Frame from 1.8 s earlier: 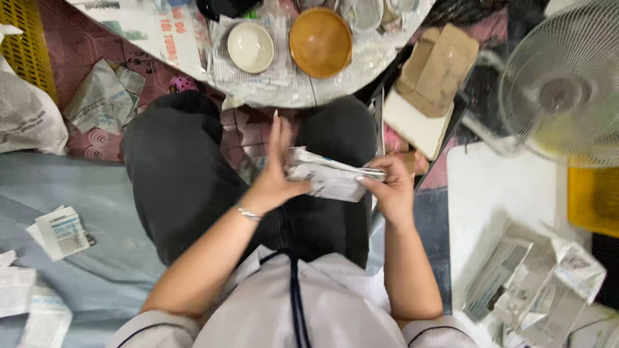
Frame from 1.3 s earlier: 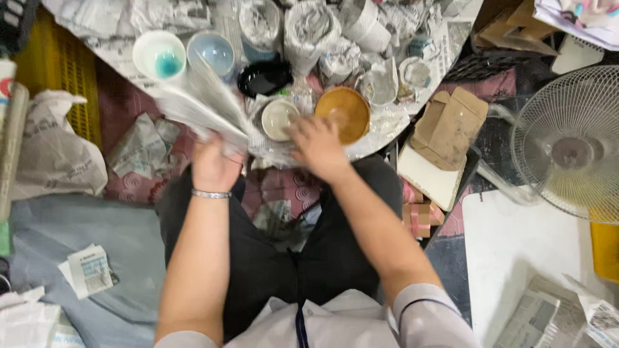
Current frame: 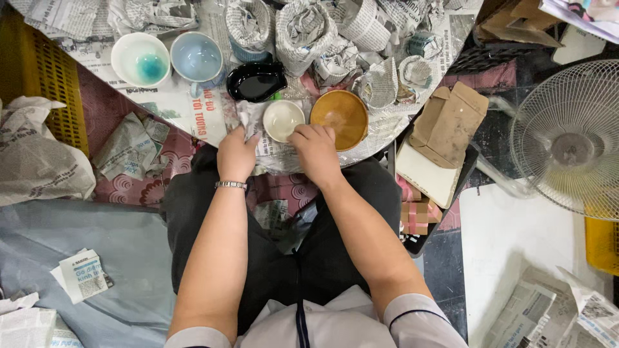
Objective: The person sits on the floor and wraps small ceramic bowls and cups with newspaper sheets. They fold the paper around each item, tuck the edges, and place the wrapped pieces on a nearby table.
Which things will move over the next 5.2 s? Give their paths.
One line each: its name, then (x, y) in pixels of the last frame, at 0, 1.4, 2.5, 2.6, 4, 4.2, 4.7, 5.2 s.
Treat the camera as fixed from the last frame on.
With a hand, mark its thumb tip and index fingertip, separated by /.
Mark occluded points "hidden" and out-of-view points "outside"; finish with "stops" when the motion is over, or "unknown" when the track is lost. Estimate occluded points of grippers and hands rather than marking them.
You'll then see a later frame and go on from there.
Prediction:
folded newspaper sheet with black text: (263, 140) (260, 125) stops
small cream bowl with red outside: (283, 121) (305, 112) stops
tan cup with white inside: hidden hidden hidden hidden (264, 136) (278, 141) (305, 154) (309, 151)
newspaper sheet with red letters and blue stripe: (377, 84) (390, 91) (302, 147) (302, 151) (297, 153) (283, 148) (299, 151) (302, 152)
left hand: (257, 134)/(246, 136) (297, 148)/(296, 132) (308, 174)/(287, 121) (307, 171)/(292, 122) (236, 150)/(242, 117) (262, 150)/(251, 111) (295, 161)/(287, 124) (286, 147)/(287, 127)
right hand: (297, 146)/(288, 138) (393, 105)/(395, 102) (311, 144)/(320, 121) (312, 150)/(312, 138) (347, 140)/(338, 148) (316, 151)/(315, 139) (312, 146)/(311, 138) (319, 139)/(325, 137)

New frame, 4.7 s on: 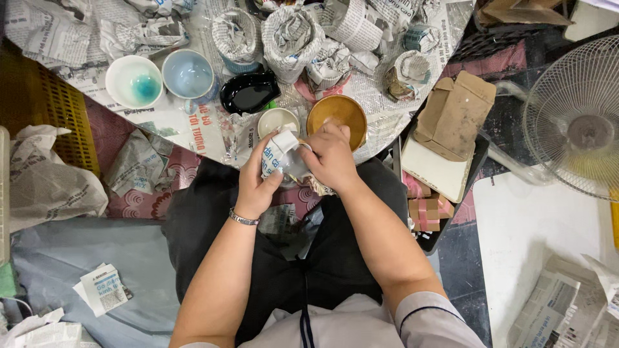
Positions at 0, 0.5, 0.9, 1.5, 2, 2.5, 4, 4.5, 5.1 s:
tan cup with white inside: (293, 162) (299, 158) (307, 153) (340, 117) (337, 124) (345, 119) stops
newspaper sheet with red letters and blue stripe: (287, 159) (292, 159) (288, 167) (289, 163) (287, 161) (291, 172) (297, 171) (361, 272) (361, 293)
left hand: (282, 170)/(273, 133) (274, 157)/(275, 136) (274, 152)/(269, 138) (266, 150)/(266, 141) (255, 149)/(265, 141) (253, 151)/(267, 143) (252, 143)/(240, 130) (347, 235)/(359, 222) (339, 314)/(362, 297)
right hand: (300, 153)/(300, 145) (307, 146)/(313, 143) (319, 141)/(320, 130) (357, 118)/(360, 104) (345, 120)/(357, 104) (315, 161)/(307, 136) (334, 148)/(334, 136) (390, 242)/(401, 241) (401, 285)/(385, 269)

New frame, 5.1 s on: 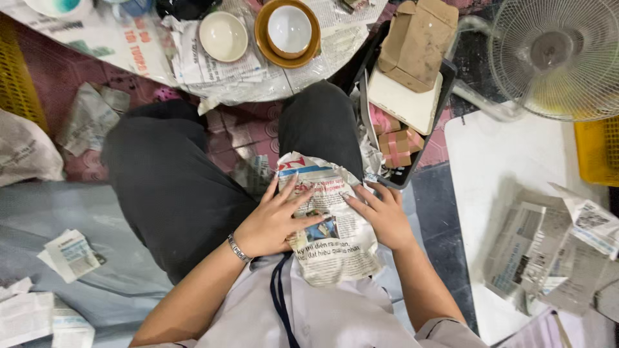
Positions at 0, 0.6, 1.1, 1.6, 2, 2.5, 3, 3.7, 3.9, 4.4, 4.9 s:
newspaper sheet with red letters and blue stripe: (324, 220) (322, 176) (315, 167) (317, 163) (314, 162) (322, 161) (321, 163) (337, 177) (338, 179) (333, 179) (328, 171)
left hand: (300, 242)/(322, 220) (290, 190)/(300, 187) (293, 182)/(291, 168) (296, 184)/(273, 151) (341, 197)/(333, 151) (341, 203)/(326, 145) (336, 202)/(337, 160) (314, 203)/(341, 190) (306, 207)/(333, 201) (308, 209)/(323, 204) (316, 175)/(304, 173)
right hand: (365, 212)/(348, 198) (353, 198)/(348, 189) (350, 183)/(349, 169) (346, 157)/(356, 155) (347, 161)/(357, 159) (355, 180)/(364, 177) (357, 167)/(371, 147) (357, 224)/(385, 180) (375, 194)/(392, 184) (367, 203)/(356, 195) (356, 166)/(358, 167)

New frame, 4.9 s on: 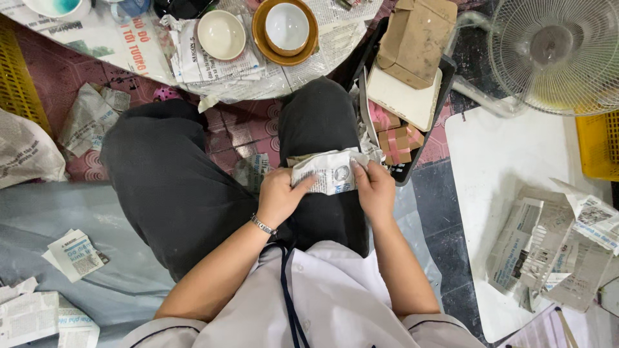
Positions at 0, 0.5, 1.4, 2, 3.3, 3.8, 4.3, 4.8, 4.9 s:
small cream bowl with red outside: (221, 35) (221, 35) (222, 31) (223, 28) (207, 39) (214, 44) (190, 19) stops
newspaper sheet with red letters and blue stripe: (327, 172) (320, 168) (179, 35) (180, 47) (156, 26) stops
tan cup with white inside: hidden hidden hidden hidden hidden hidden (228, 95) (204, 97) hidden
newspaper sheet with light blue patch: hidden hidden outside outside outside outside (224, 79) (198, 80) (201, 79)
left hand: (315, 176)/(303, 174) (317, 185)/(294, 173) (166, 69)/(161, 65) (172, 67)/(160, 69) (219, 62)/(209, 43) (219, 62)/(213, 48) (174, 82)/(192, 50) (195, 91)/(181, 59) (209, 96)/(183, 59)
right hand: (355, 166)/(358, 167) (349, 153)/(364, 147) (232, 71)/(225, 64) (227, 52)/(218, 41) (288, 6)/outside (338, 11)/(355, 8) (240, 115)/(246, 92) (230, 106)/(220, 73) (230, 107)/(222, 71)

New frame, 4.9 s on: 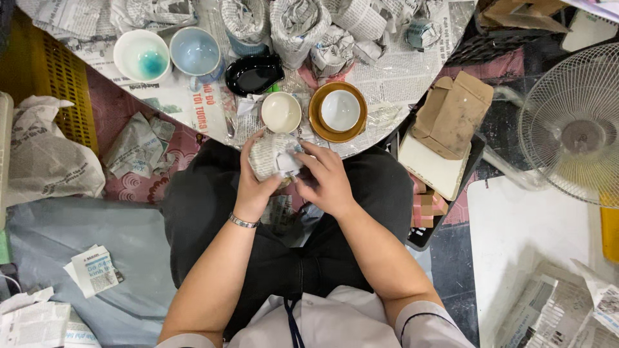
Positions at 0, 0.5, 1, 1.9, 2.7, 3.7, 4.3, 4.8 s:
tan cup with white inside: hidden hidden hidden (269, 176) (285, 178) (289, 188) (267, 174) (264, 173)
newspaper sheet with light blue patch: (275, 156) (280, 158) (282, 160) (277, 158) (286, 158) (308, 168) (291, 155) (283, 154)
left hand: (282, 175)/(260, 134) (290, 177)/(264, 138) (286, 176)/(271, 138) (241, 158)/(266, 141) (279, 165)/(273, 140) (284, 166)/(289, 155) (247, 151)/(272, 142) (240, 151)/(260, 139)
right hand: (295, 181)/(296, 153) (296, 184)/(299, 155) (294, 187)/(297, 159) (321, 163)/(321, 158) (304, 175)/(299, 156) (338, 153)/(338, 146) (324, 171)/(328, 166) (304, 181)/(308, 170)

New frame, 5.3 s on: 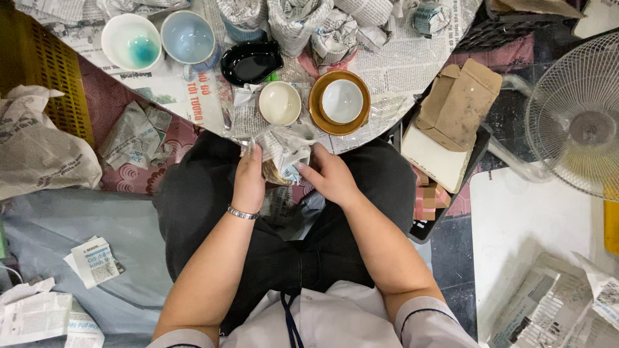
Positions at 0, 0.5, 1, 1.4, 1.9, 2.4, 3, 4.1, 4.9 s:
tan cup with white inside: (278, 170) (284, 171) (295, 161) (380, 114) (416, 81) (387, 71) (394, 77) stops
newspaper sheet with light blue patch: (284, 152) (288, 153) (279, 157) (261, 136) (282, 140) (287, 142) (298, 145) (320, 197) (327, 240)
left hand: (254, 146)/(271, 140) (260, 149)/(273, 143) (259, 147)/(270, 139) (237, 144)/(255, 133) (248, 145)/(267, 136) (254, 145)/(272, 135) (272, 163)/(268, 138) (294, 183)/(305, 178) (332, 292)/(342, 261)
right hand: (300, 167)/(307, 157) (306, 165)/(305, 149) (307, 167)/(301, 144) (380, 127)/(376, 115) (410, 98)/(410, 94) (389, 91)/(383, 87) (399, 87)/(393, 88) (318, 220)/(322, 205) (378, 256)/(379, 249)

